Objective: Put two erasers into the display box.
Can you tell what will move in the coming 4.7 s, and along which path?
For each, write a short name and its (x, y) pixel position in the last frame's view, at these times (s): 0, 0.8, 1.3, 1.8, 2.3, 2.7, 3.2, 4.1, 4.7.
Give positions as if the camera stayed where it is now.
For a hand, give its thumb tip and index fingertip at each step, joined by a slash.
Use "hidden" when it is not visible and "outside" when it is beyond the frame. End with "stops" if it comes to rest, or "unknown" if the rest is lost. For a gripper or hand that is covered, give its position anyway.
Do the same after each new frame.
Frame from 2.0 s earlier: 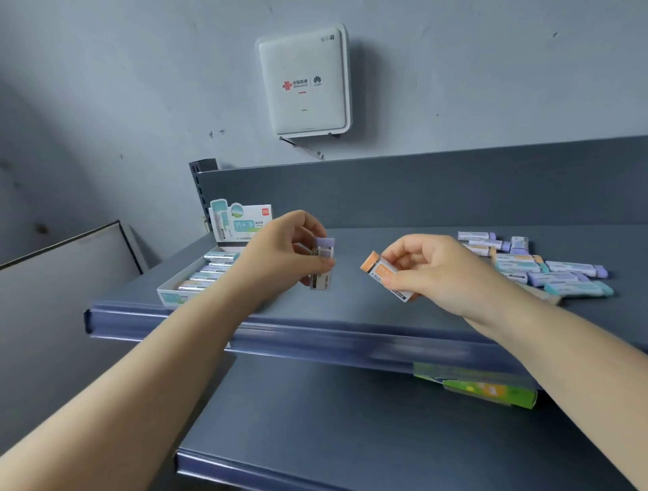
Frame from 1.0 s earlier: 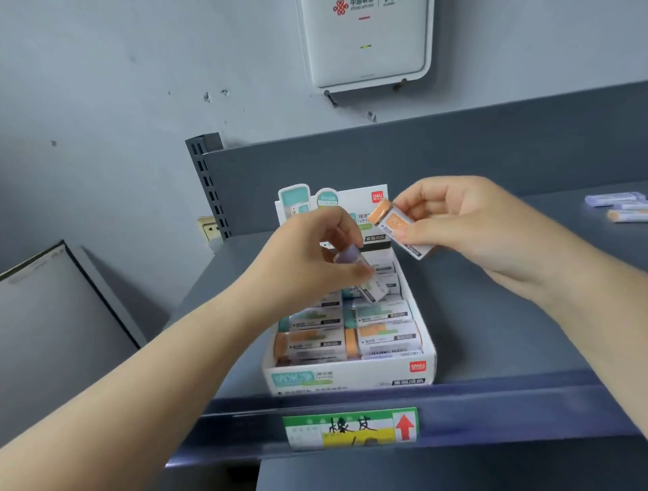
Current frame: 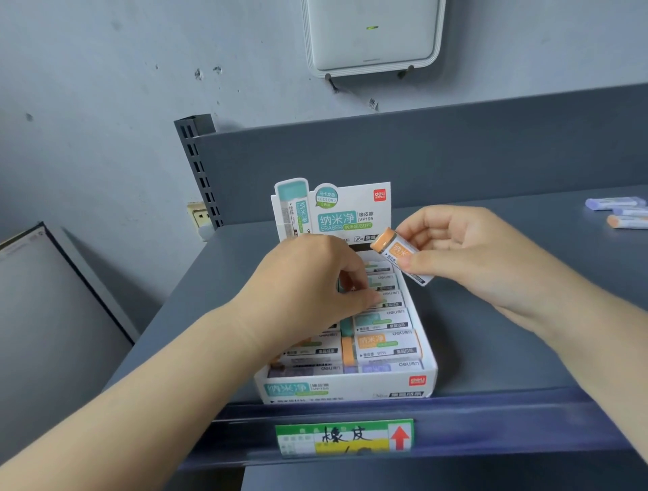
orange eraser in white sleeve: (402, 256) (403, 251) (371, 261) (326, 258) (315, 264) (318, 266) hidden hidden hidden
left hand: (383, 291)/(371, 291) (365, 310)/(358, 293) (308, 268)/(311, 254) (297, 260)/(298, 262) (302, 272)/(300, 266) (300, 268)/(296, 263) (426, 225)/(414, 208) outside outside
right hand: (391, 263)/(382, 251) (391, 258)/(386, 241) (353, 267)/(355, 257) (311, 263)/(313, 252) (311, 287)/(316, 275) (308, 280)/(302, 263) (453, 235)/(457, 238) outside outside

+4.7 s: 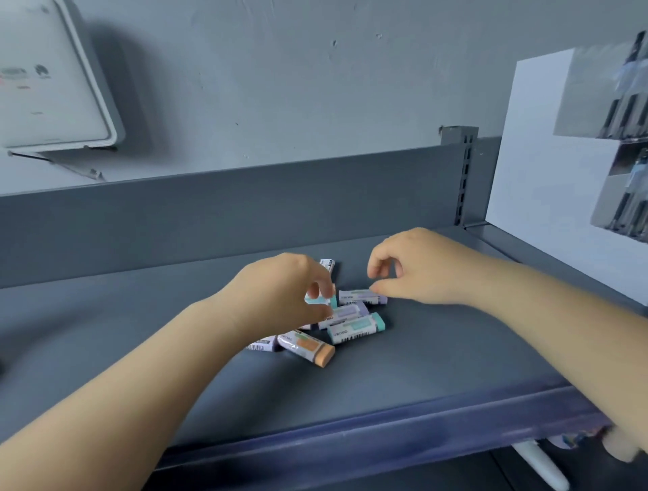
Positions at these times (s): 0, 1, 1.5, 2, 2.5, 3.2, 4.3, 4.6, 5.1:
purple eraser in white sleeve: (343, 315) (353, 297) (298, 315) outside outside outside outside outside outside
purple eraser in white sleeve: (362, 297) (430, 256) (417, 270) (128, 400) outside outside outside outside outside
left hand: (337, 305)/(339, 294) (367, 285)/(372, 271) (286, 294)/(289, 286) outside outside outside outside outside outside
right hand: (369, 284)/(369, 281) (430, 266)/(425, 259) (392, 286)/(394, 259) (129, 390)/(136, 390) outside outside outside outside outside

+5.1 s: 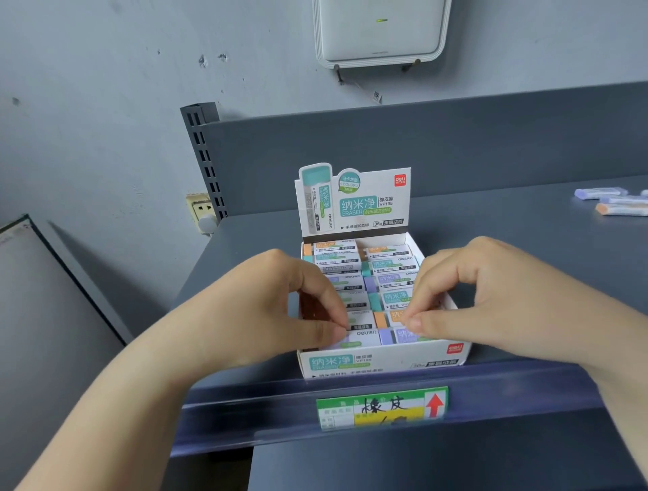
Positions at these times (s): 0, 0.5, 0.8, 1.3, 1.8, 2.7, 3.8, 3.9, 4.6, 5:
left hand: (352, 337)/(357, 335) (362, 328)/(355, 331) (359, 327)/(354, 328) (376, 304)/(374, 309) outside outside outside outside outside outside
right hand: (398, 326)/(400, 333) (391, 332)/(405, 336) (391, 331)/(397, 328) (405, 296)/(412, 308) outside outside outside outside outside outside

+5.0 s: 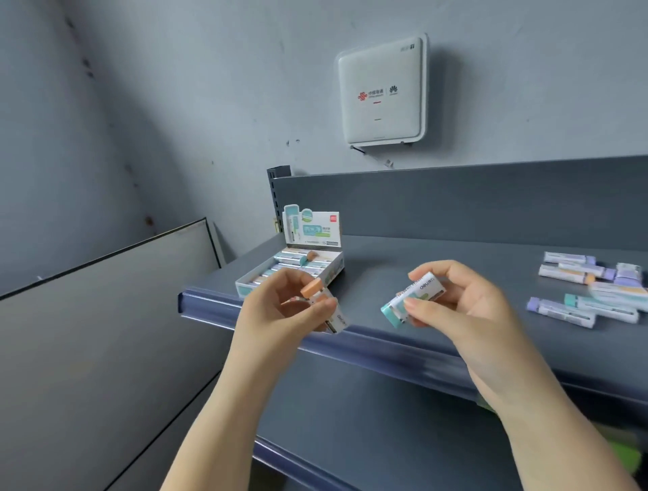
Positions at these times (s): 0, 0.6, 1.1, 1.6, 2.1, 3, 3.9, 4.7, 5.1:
orange eraser in white sleeve: (325, 306) (232, 284) (265, 244) (309, 241) (323, 252) stops
teal eraser in white sleeve: (413, 299) (305, 277) (304, 246) (313, 235) (318, 251) (313, 257) stops
left hand: (341, 304)/(319, 296) (238, 279)/(229, 274) (267, 240)/(263, 232) (313, 237)/(305, 236) (324, 244)/(325, 244) (291, 246)/(291, 248) (291, 257)/(296, 256) (340, 258)/(352, 242) (466, 314)/(474, 289)
right hand: (394, 302)/(403, 278) (300, 276)/(300, 269) (299, 249)/(303, 238) (308, 239)/(313, 232) (311, 254)/(317, 249) (308, 259)/(310, 253) (312, 254)/(314, 254) (344, 262)/(357, 253) (481, 314)/(491, 297)

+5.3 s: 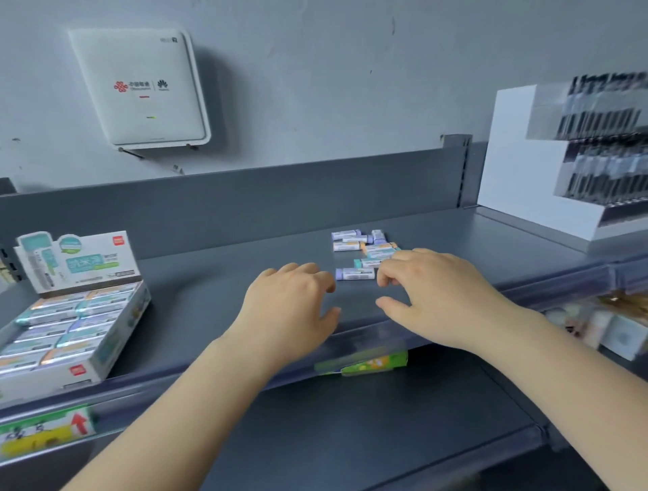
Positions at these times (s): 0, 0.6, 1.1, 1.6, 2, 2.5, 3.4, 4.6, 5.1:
purple eraser in white sleeve: (346, 234) (346, 234) (351, 234) (345, 232) (352, 211) (352, 221) (69, 415) (24, 308) (46, 323)
purple eraser in white sleeve: (379, 237) (379, 237) (379, 238) (387, 234) (405, 205) (404, 208) (230, 345) (78, 288) (83, 307)
left hand: (347, 293)/(342, 273) (362, 227)/(359, 223) (354, 229)/(352, 230) (351, 230)/(351, 225) (359, 205)/(360, 203) (354, 213)/(361, 203) (57, 390)/(39, 385) (26, 298)/(14, 296) (50, 315)/(44, 312)
right hand: (368, 288)/(370, 274) (396, 234)/(395, 233) (383, 237)/(369, 236) (384, 240)/(380, 236) (397, 217)/(401, 207) (399, 214)/(397, 210) (223, 344)/(216, 333) (79, 291)/(80, 286) (92, 308)/(88, 304)

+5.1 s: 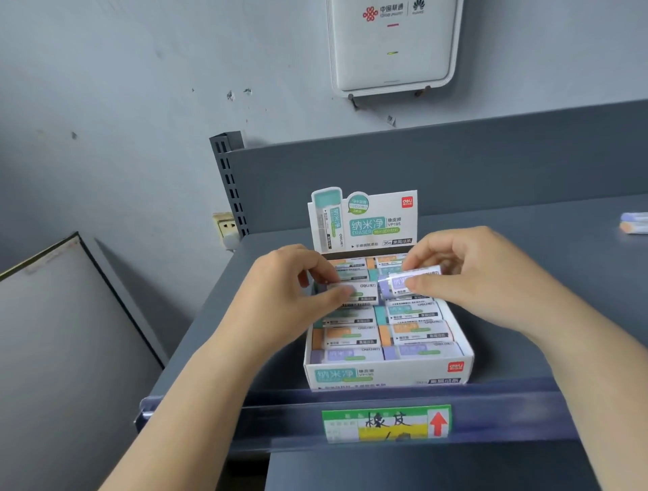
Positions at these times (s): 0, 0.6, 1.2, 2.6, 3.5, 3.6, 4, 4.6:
purple eraser in white sleeve: (410, 282) (402, 293) (397, 294) hidden hidden hidden hidden hidden
purple eraser in white sleeve: (635, 217) (635, 217) (635, 217) (635, 217) outside outside outside outside
left hand: (358, 285)/(346, 280) (347, 282)/(341, 284) (373, 259)/(369, 241) outside outside outside outside outside
right hand: (401, 283)/(403, 279) (389, 287)/(393, 284) (413, 260)/(412, 245) outside outside outside outside outside

